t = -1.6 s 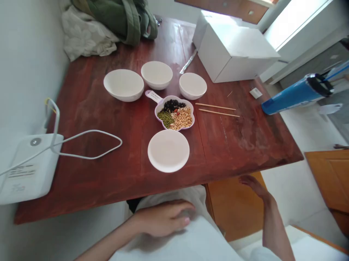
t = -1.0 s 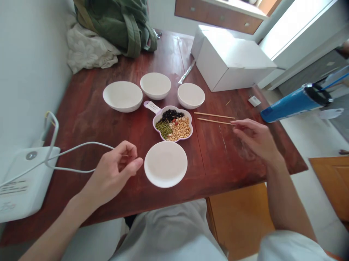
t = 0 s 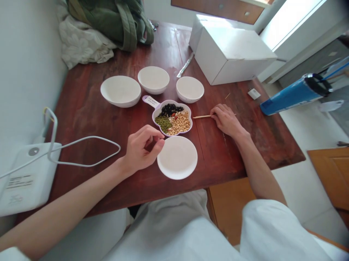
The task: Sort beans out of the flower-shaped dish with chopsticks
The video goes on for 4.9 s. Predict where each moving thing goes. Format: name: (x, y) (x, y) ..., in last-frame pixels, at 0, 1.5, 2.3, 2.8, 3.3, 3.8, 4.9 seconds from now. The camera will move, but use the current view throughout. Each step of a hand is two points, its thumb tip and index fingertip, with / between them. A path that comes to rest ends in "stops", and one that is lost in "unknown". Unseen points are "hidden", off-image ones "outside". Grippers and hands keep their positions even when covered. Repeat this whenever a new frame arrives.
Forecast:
flower-shaped dish of mixed beans: (172, 119) (172, 119) (172, 115) (164, 122) (167, 130) (166, 131) (166, 136)
pair of wooden chopsticks: (214, 116) (204, 117) (207, 113) (206, 116) (246, 84) (212, 113) (206, 127)
left hand: (162, 139)/(162, 139) (154, 122)/(153, 126) (153, 124)/(151, 124) (146, 124)/(152, 111) (150, 129)/(156, 116) (150, 126)/(157, 117) (149, 126)/(159, 121)
right hand: (213, 115)/(211, 118) (183, 109)/(188, 115) (188, 103)/(191, 110) (182, 106)/(189, 115) (263, 28)/(229, 89) (240, 79)/(219, 114) (224, 103)/(208, 124)

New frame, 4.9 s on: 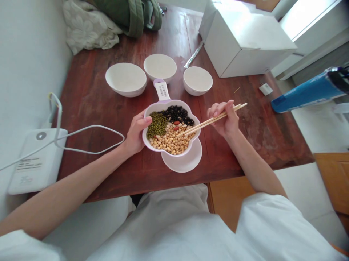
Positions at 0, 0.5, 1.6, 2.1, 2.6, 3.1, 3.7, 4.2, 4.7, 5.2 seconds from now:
pair of wooden chopsticks: (213, 120) (217, 123) (218, 127) (218, 127) (219, 128) (218, 126) (213, 125) (216, 127) stops
left hand: (154, 116)/(164, 113) (156, 117)/(165, 112) (154, 119)/(166, 110) (154, 118)/(168, 116) (154, 116)/(168, 121) (153, 116)/(168, 119) (153, 117)/(167, 119) (152, 118)/(164, 122) (157, 122)/(164, 125) (158, 122)/(163, 126)
right hand: (235, 95)/(215, 118) (245, 97)/(220, 122) (225, 119)/(216, 130) (232, 123)/(216, 128) (229, 120)/(213, 131) (231, 116)/(213, 131) (229, 108)/(212, 127) (229, 108)/(212, 130) (232, 109)/(213, 131) (234, 109)/(214, 130)

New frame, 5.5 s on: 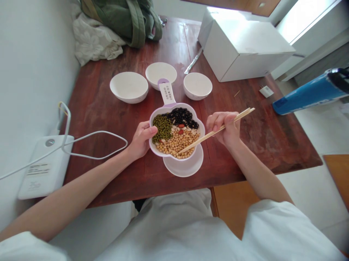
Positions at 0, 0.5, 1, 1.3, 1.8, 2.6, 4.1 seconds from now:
pair of wooden chopsticks: (217, 130) (218, 131) (219, 131) (220, 131) (216, 131) (214, 128) (237, 118)
right hand: (232, 113)/(214, 134) (233, 119)/(213, 136) (234, 116)/(214, 135) (233, 115)/(214, 135) (228, 114)/(213, 134) (228, 110)/(213, 132) (244, 114)/(225, 129)

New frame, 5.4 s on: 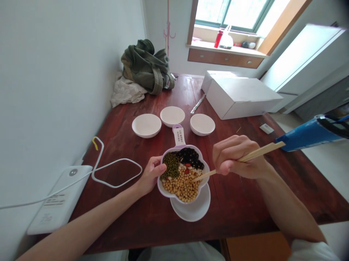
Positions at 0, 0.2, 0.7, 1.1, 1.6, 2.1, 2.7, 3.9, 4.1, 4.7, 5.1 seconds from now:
pair of wooden chopsticks: (237, 162) (230, 167) (236, 162) (238, 167) (236, 167) (235, 168) (239, 167) (233, 174) (238, 172) (235, 122) (227, 128)
pale peeled peanut: hidden hidden hidden hidden hidden hidden hidden hidden (194, 191) (202, 121) (206, 144)
right hand: (216, 177)/(221, 179) (213, 185)/(217, 184) (217, 176)/(221, 179) (221, 183)/(224, 184) (220, 186)/(222, 184) (216, 185)/(220, 185) (216, 186)/(222, 185) (215, 203)/(217, 192) (233, 192)/(227, 188) (229, 110)/(222, 126) (218, 118)/(218, 133)

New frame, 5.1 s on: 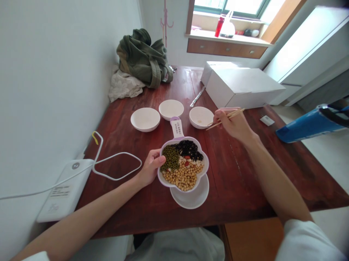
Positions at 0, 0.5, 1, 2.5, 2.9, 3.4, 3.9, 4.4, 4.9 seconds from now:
pair of wooden chopsticks: (225, 120) (232, 119) (255, 154) (231, 148) (224, 152) (232, 152) (229, 161) (224, 161) (265, 119)
small white bowl: (201, 117) (205, 124) (207, 130) stops
red-skinned peanut: hidden hidden hidden (183, 185) (183, 185) (183, 185) (183, 185) (183, 184) (212, 133)
right hand: (216, 109)/(216, 125) (224, 106)/(221, 128) (294, 162)/(243, 167) (221, 157)/(221, 159) (209, 165)/(213, 165) (234, 168)/(227, 167) (219, 188)/(218, 177) (223, 181)/(216, 178) (276, 101)/(258, 125)

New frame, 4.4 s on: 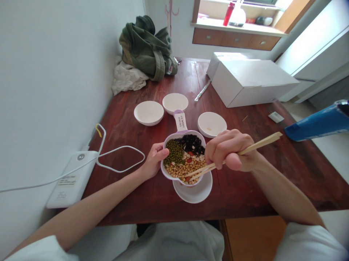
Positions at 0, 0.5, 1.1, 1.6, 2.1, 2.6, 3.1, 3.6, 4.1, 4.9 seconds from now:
flower-shaped dish of mixed beans: (187, 158) (187, 158) (186, 157) (186, 158) (186, 158) (187, 156) (182, 145) stops
pair of wooden chopsticks: (232, 156) (280, 113) (249, 169) (232, 160) (225, 148) (258, 190) (238, 177) (237, 184) (238, 184) (240, 184)
red-skinned peanut: (187, 178) (217, 128) (203, 125) stops
left hand: (170, 152)/(178, 152) (170, 151)/(178, 152) (169, 151)/(177, 151) (170, 151)/(177, 153) (171, 150)/(178, 154) (170, 149)/(177, 152) (164, 140)/(173, 141) (164, 140)/(173, 142) (165, 140)/(170, 146) (165, 140)/(173, 143)
right hand: (231, 177)/(222, 174) (295, 91)/(270, 119) (250, 190)/(237, 186) (223, 174)/(220, 178) (224, 134)/(219, 159) (246, 228)/(243, 203) (242, 184)/(227, 185) (235, 194)/(226, 191) unknown

